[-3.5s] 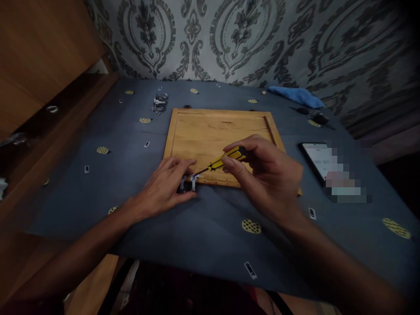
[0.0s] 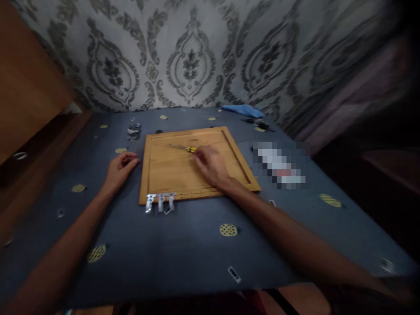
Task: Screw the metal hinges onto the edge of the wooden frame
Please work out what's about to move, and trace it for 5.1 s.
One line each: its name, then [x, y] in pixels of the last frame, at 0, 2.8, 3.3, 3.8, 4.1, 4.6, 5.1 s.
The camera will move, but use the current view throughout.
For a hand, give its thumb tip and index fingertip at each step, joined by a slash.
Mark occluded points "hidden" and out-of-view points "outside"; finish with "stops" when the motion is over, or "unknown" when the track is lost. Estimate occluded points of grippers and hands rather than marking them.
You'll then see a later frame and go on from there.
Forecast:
left hand: [138, 160]/[135, 157] [129, 139]/[125, 134] unknown

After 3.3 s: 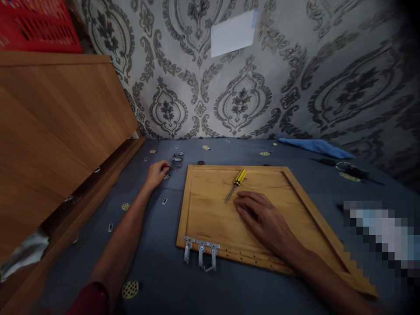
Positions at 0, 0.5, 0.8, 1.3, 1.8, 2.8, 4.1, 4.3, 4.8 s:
silver metal hinge: hidden [173, 174] [174, 175] [174, 175] [174, 175] [173, 174] [174, 178] [177, 184] [187, 195]
right hand: [240, 205]/[233, 205] [240, 205]/[233, 205] [239, 205]/[233, 205] [240, 205]/[233, 205] [240, 204]/[234, 205] [239, 204]/[233, 205] [238, 206]/[232, 206] [237, 207]/[231, 206] [216, 212]/[206, 204]

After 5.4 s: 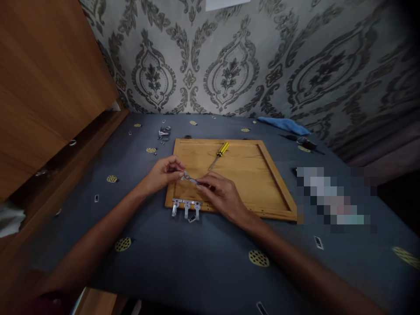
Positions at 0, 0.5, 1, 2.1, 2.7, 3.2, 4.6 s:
silver metal hinge: [189, 179] [215, 202] [209, 210] [208, 210] stops
left hand: [188, 176]/[183, 170] [197, 186]/[197, 181] [208, 226]/[214, 199] [212, 222]/[214, 198] [208, 221]/[214, 196] [210, 220]/[215, 197] [206, 220]/[213, 192]
right hand: [198, 184]/[192, 185] [211, 210]/[216, 215] [206, 217]/[208, 226] [209, 217]/[211, 233] [220, 218]/[210, 211] [219, 219]/[207, 211] [219, 219]/[206, 212]

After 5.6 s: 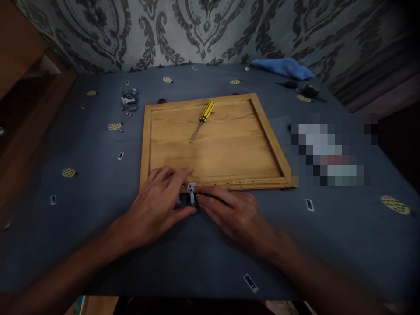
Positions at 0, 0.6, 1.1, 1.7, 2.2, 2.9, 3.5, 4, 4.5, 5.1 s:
left hand: [190, 203]/[195, 173] [190, 204]/[194, 174] [189, 203]/[195, 174] [190, 203]/[196, 176] [190, 203]/[195, 175] [132, 146]/[134, 141] [110, 146]/[119, 139] [107, 142]/[119, 141] [120, 142]/[123, 142] [122, 142]/[122, 143]

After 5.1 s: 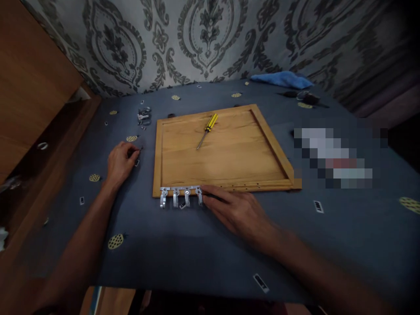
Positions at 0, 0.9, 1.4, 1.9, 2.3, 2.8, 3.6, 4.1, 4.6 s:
small metal screw: [140, 149] [141, 150] [136, 148] [166, 166] [200, 186] [200, 186] hidden hidden hidden
left hand: [138, 151]/[138, 152] [138, 152]/[138, 152] [134, 149]/[134, 151] [191, 181]/[189, 184] [199, 183]/[196, 188] [199, 183]/[195, 187] [194, 174]/[195, 179] [197, 207]/[203, 172] [197, 204]/[200, 171]

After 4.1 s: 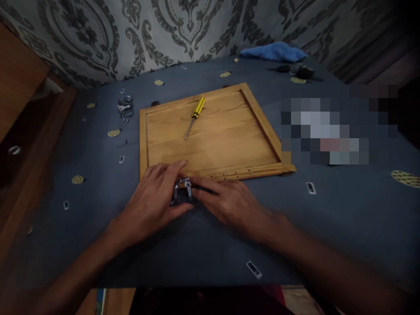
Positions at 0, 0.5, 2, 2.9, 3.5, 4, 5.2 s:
small metal screw: hidden hidden [185, 176] hidden hidden [192, 162] [184, 181]
left hand: [187, 200]/[190, 163] [188, 197]/[187, 163] [187, 199]/[180, 179] [187, 199]/[181, 180] [188, 199]/[182, 178] [189, 200]/[184, 177] [188, 199]/[182, 181]
right hand: [199, 195]/[190, 193] [199, 194]/[189, 194] [188, 174]/[185, 179] [191, 169]/[190, 173] [198, 159]/[203, 168] [198, 163]/[191, 166] [187, 179]/[183, 183]

